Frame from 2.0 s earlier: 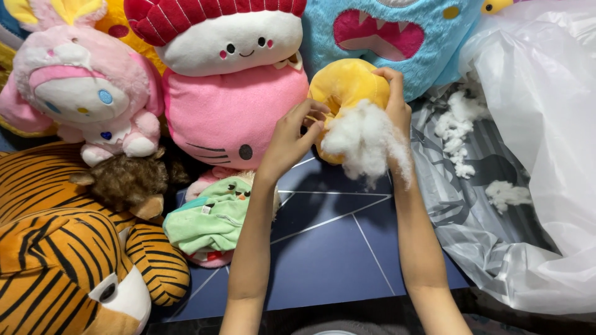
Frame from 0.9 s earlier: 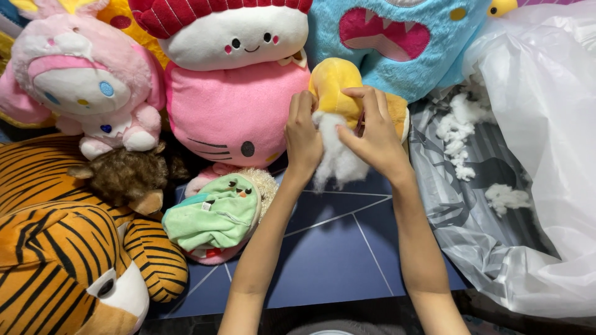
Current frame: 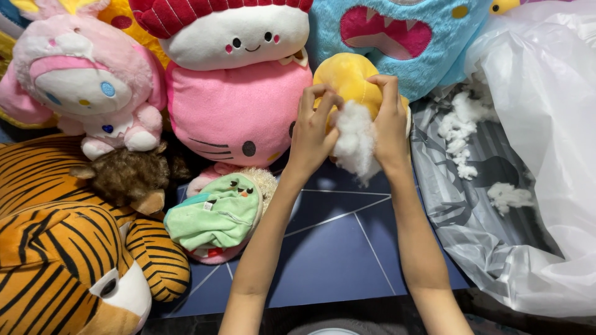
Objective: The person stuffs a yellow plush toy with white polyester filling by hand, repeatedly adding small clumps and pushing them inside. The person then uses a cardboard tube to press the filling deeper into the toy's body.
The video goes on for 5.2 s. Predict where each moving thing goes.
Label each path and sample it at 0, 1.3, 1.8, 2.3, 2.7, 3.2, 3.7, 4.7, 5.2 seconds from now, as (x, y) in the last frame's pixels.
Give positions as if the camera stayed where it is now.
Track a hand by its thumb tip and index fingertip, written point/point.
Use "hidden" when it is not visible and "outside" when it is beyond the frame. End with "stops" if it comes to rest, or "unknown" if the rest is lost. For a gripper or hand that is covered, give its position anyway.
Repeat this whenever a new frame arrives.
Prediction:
yellow plush toy: (346, 87) (349, 88) (336, 82) (347, 80) (350, 84) (343, 84) (346, 86) (343, 90) (329, 88)
large clump of white filling: (356, 140) (358, 146) (345, 144) (354, 144) (353, 145) (354, 150) (354, 148) (344, 153) (331, 155)
left hand: (328, 127)/(339, 110) (345, 126)/(336, 103) (323, 119)/(319, 112) (337, 125)/(342, 108) (343, 117)/(337, 105) (336, 121)/(333, 98) (337, 119)/(333, 93) (335, 118)/(330, 97) (305, 107)/(308, 98)
right hand: (359, 108)/(372, 80) (364, 110)/(382, 96) (345, 118)/(365, 95) (360, 114)/(377, 64) (359, 109)/(378, 83) (357, 119)/(365, 74) (355, 111)/(371, 69) (357, 115)/(369, 90) (323, 113)/(344, 86)

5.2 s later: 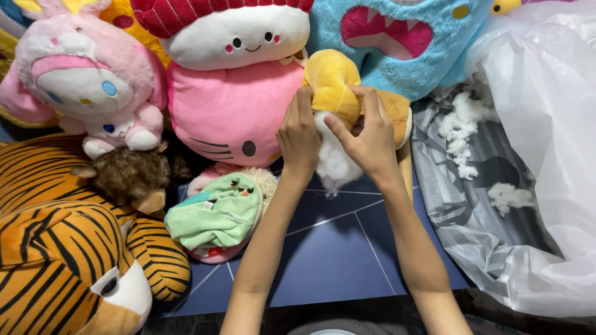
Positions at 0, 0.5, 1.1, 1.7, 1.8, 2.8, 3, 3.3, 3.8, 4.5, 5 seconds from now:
yellow plush toy: (333, 88) (350, 90) (339, 91) (354, 93) (354, 93) (338, 93) (345, 93) (352, 95) (358, 95) stops
large clump of white filling: (335, 155) (354, 153) (339, 155) (367, 151) (367, 151) (338, 155) (353, 157) (356, 160) (379, 149) (367, 151) (378, 148)
left hand: (309, 108)/(312, 99) (348, 128)/(349, 101) (326, 123)/(318, 86) (346, 126)/(353, 88) (350, 128)/(352, 88) (315, 117)/(311, 85) (340, 121)/(336, 81) (343, 123)/(350, 83) (353, 120)/(347, 78) (362, 121)/(356, 120) (364, 112)/(356, 113)
right hand: (328, 113)/(349, 86) (365, 109)/(380, 89) (333, 128)/(356, 95) (367, 112)/(379, 79) (367, 110)/(380, 82) (331, 125)/(352, 96) (349, 116)/(368, 89) (359, 108)/(373, 99) (373, 110)/(379, 72) (371, 116)/(384, 85) (374, 118)/(378, 64)

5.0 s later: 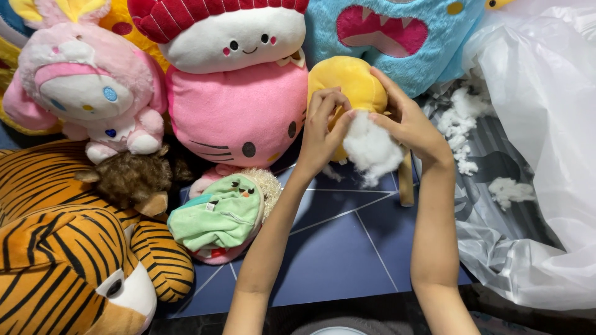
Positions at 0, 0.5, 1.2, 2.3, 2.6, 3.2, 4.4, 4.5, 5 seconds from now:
large clump of white filling: (372, 146) (362, 140) (360, 138) (364, 136) (359, 135) (361, 137) (359, 135) (357, 137) (353, 134)
left hand: (356, 111)/(349, 112) (359, 114)/(354, 118) (351, 108)/(345, 110) (356, 111)/(347, 116) (356, 112)/(349, 116) (338, 128)/(340, 84) (342, 119)/(337, 116) (339, 120)/(337, 99) (339, 115)/(335, 114)
right hand: (366, 117)/(368, 62) (370, 108)/(377, 85) (360, 128)/(354, 79) (362, 126)/(352, 86) (363, 113)/(367, 89) (356, 123)/(353, 89) (353, 114)/(360, 87) (345, 120)/(357, 86) (360, 114)/(362, 88)

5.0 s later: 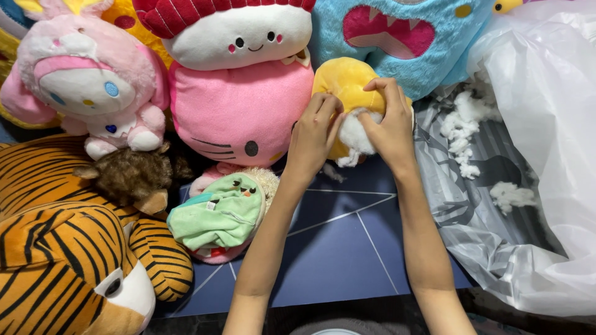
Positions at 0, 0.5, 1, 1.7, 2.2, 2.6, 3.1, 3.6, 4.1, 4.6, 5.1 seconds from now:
large clump of white filling: (357, 134) (360, 137) (365, 131) (365, 124) (352, 130) (342, 138) (363, 124) (346, 126) (357, 124) (345, 121) (355, 116)
left hand: (343, 115)/(340, 114) (352, 115)/(346, 117) (353, 128)/(347, 92) (344, 125)/(358, 95) (347, 129)/(331, 78) (325, 130)/(325, 102) (357, 126)/(347, 84) (337, 123)/(336, 86) (348, 123)/(349, 87) (326, 122)/(329, 89) (341, 123)/(339, 82)
right hand: (364, 115)/(368, 88) (381, 109)/(382, 98) (370, 116)/(367, 82) (366, 112)/(371, 73) (363, 120)/(359, 77) (350, 127)/(349, 92) (368, 113)/(378, 88) (356, 123)/(359, 87) (375, 118)/(376, 91) (355, 123)/(348, 82) (357, 114)/(359, 72)

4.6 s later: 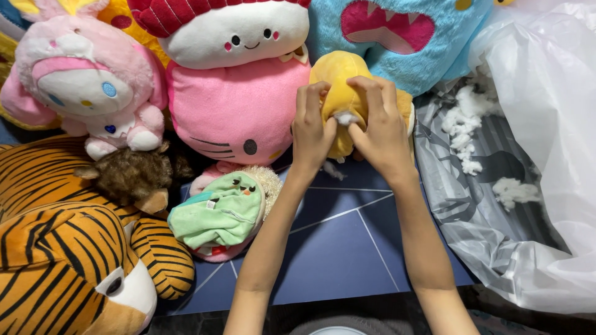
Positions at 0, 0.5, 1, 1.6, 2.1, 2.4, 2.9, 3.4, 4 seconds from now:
yellow plush toy: (342, 100) (346, 98) (350, 98) (346, 92) (352, 95) (354, 112) (338, 164) (332, 170) (336, 178)
large clump of white filling: (346, 118) (356, 114) (356, 116) (346, 98) (349, 97) (348, 103) hidden hidden hidden
small tuft of white filling: (333, 170) (333, 170) (333, 170) (333, 170) (370, 145) (400, 124) (356, 133) hidden hidden
left hand: (327, 119)/(329, 86) (342, 121)/(338, 79) (343, 122)/(346, 81) (334, 100)/(320, 60) (338, 99)/(327, 67) (336, 105)/(327, 104) (341, 136)/(333, 134) (337, 139)/(331, 141) (346, 158)/(339, 161)
right hand: (355, 121)/(348, 79) (358, 112)/(359, 69) (367, 113)/(373, 72) (369, 158)/(361, 152) (359, 169)/(349, 164) (397, 124)/(401, 114) (347, 133)/(350, 113) (342, 142)/(346, 117) (349, 158)/(341, 126)

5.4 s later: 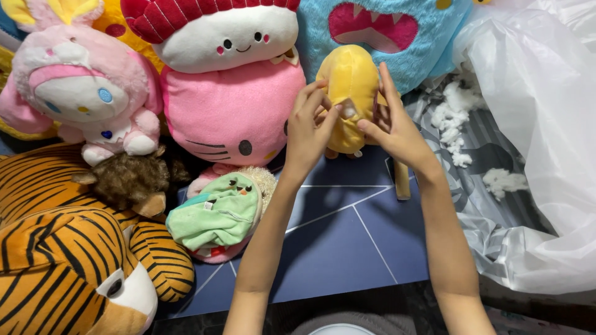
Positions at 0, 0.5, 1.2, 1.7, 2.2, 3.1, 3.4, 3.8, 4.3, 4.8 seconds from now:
cardboard tube: (401, 173) (404, 160) (474, 193) (358, 183) (354, 172) (368, 153) (365, 151) (370, 151) (369, 145) (390, 140)
left hand: (340, 106)/(329, 113) (334, 99)/(325, 103) (334, 102)/(324, 103) (335, 104)/(331, 105) (318, 98)/(320, 97) (330, 112)/(329, 111) (328, 109)/(327, 111) (337, 110)/(339, 111) (324, 109)/(326, 111) (331, 106)/(331, 107)
right hand: (350, 120)/(378, 60) (398, 192)/(404, 172) (587, 294)/(526, 250) (351, 296)/(357, 264) (368, 286)/(361, 257) (349, 217)/(349, 208) (339, 217)/(342, 210) (343, 212)/(350, 209) (372, 203)/(359, 201) (424, 196)/(396, 189)

